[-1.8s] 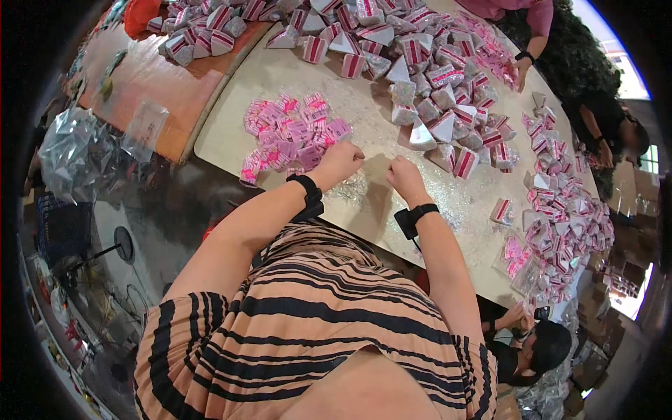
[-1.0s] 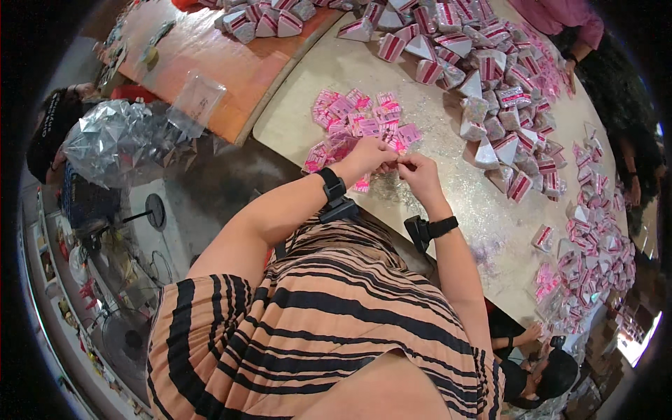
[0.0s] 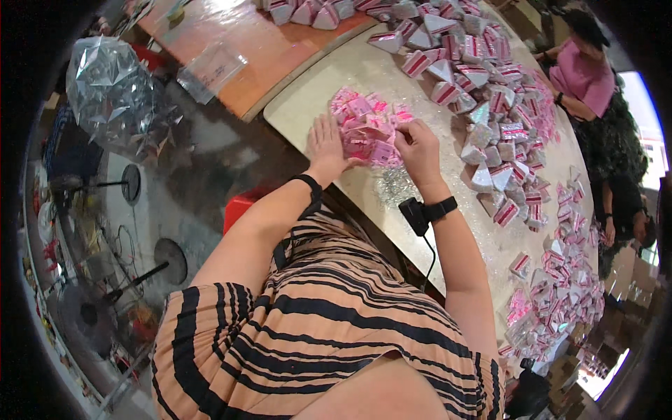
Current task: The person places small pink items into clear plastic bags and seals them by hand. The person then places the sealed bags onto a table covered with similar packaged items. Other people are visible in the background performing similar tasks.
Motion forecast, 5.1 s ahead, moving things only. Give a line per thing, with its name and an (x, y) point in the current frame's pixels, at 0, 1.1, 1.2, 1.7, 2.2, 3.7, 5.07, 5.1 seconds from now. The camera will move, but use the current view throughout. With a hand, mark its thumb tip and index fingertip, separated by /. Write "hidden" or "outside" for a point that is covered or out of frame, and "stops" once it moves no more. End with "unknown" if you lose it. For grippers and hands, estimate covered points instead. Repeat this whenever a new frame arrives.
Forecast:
bagged cake-slice ornament with pink stripes: (416, 64) (416, 64) (416, 64) (416, 64) (416, 64) (416, 64) (439, 67) (438, 67)
small pink tag: (380, 130) (408, 99) (406, 100) (390, 94) (385, 88) (411, 105) hidden hidden
left hand: (360, 158)/(333, 117) (410, 83)/(413, 85) (404, 84)/(408, 84) (377, 87)/(381, 84) (368, 94)/(382, 91) (415, 100)/(410, 100) (428, 58)/(433, 65) (427, 57)/(433, 65)
right hand: (397, 135)/(399, 130) (422, 96)/(419, 93) (422, 98)/(417, 95) (389, 100)/(385, 100) (378, 98)/(381, 94) (418, 110)/(422, 108) (440, 88)/(442, 92) (440, 87)/(442, 91)

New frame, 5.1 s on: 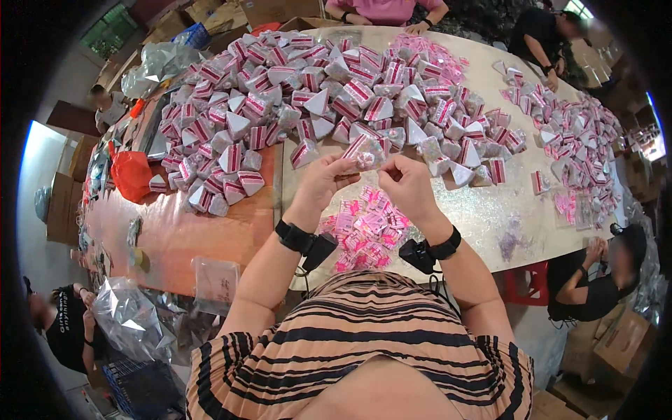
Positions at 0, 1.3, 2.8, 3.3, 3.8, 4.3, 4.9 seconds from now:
bagged cake-slice ornament with pink stripes: (361, 153) (353, 159) (346, 164) (345, 165) (350, 173) (353, 169) (352, 175)
left hand: (350, 158)/(357, 155) (362, 177)/(340, 159) (355, 171)/(337, 140) (357, 169)/(335, 138) (357, 168)/(352, 159) (362, 176)/(349, 149) (362, 177)/(353, 167)
right hand: (381, 176)/(385, 175) (383, 184)/(389, 184) (384, 186)/(385, 185) (380, 191)/(381, 185) (382, 196)/(379, 191) (382, 193)/(381, 188) (379, 198)/(378, 194)

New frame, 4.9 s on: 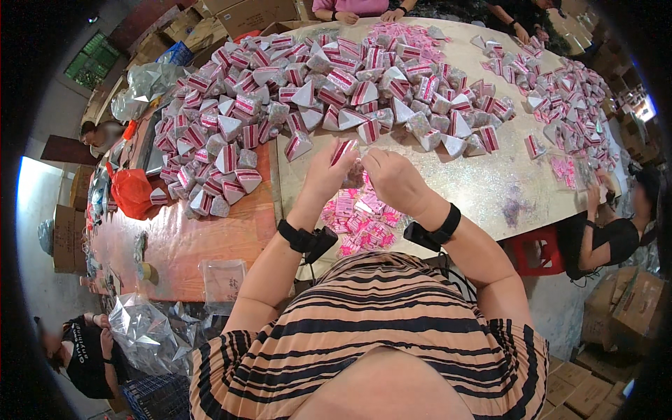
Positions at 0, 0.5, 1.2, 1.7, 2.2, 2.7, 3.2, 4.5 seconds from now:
bagged cake-slice ornament with pink stripes: (344, 156) (359, 164) (456, 154) (454, 146) stops
small pink tag: hidden (379, 187) (468, 173) hidden hidden hidden hidden hidden
left hand: (354, 154)/(344, 147) (358, 155)/(356, 149) (377, 187)/(369, 171) (362, 215)/(359, 199) (367, 219)/(363, 204) (375, 226)/(371, 211) (375, 224)/(370, 210) (366, 209)/(361, 199)
right hand: (372, 170)/(370, 166) (384, 168)/(383, 167) (473, 157)/(473, 158) (465, 241)/(462, 227) (465, 241)/(467, 229) (450, 244)/(454, 230) (449, 257)/(452, 241) (453, 231)/(453, 229)

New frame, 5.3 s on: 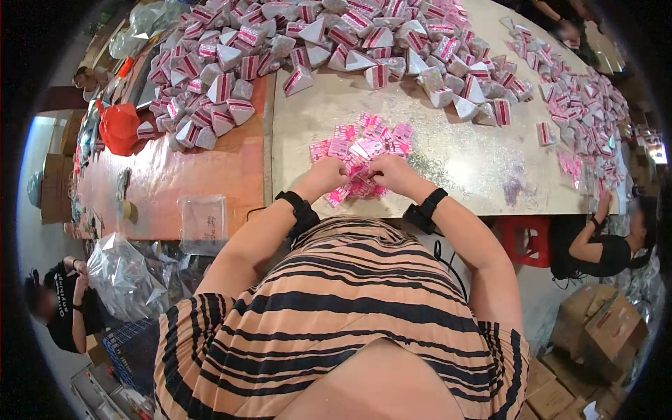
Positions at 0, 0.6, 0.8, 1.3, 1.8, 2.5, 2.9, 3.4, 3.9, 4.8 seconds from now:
small pink tag: (360, 168) (363, 149) (362, 150) (367, 146) (353, 141) (363, 153) (366, 145) (366, 132) (375, 126) (371, 125)
left hand: (345, 180)/(341, 177) (343, 174)/(347, 171) (347, 168)/(349, 161) (346, 144)/(343, 140) (342, 150)/(344, 147) (353, 141)/(353, 138) (359, 134)/(358, 130) (361, 124)/(355, 126) (368, 119)/(364, 125) (363, 136)/(359, 134)
right hand: (377, 179)/(372, 175) (358, 174)/(357, 172) (361, 164)/(361, 167) (377, 158)/(378, 159) (365, 149)/(365, 148) (368, 145)/(363, 147) (375, 135)/(377, 141) (375, 130)/(374, 132) (384, 118)/(378, 118) (372, 134)/(371, 139)

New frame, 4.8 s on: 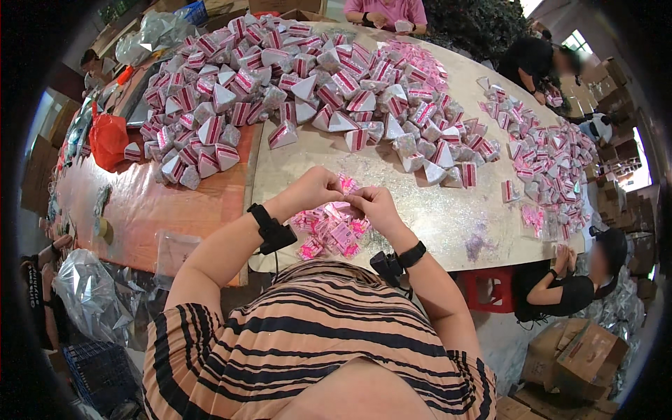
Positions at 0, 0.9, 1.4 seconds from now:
left hand: (340, 199)/(336, 196) (335, 179)/(332, 183) (298, 146)/(291, 138)
right hand: (348, 197)/(346, 202) (355, 199)/(358, 198) (366, 191)/(369, 189)

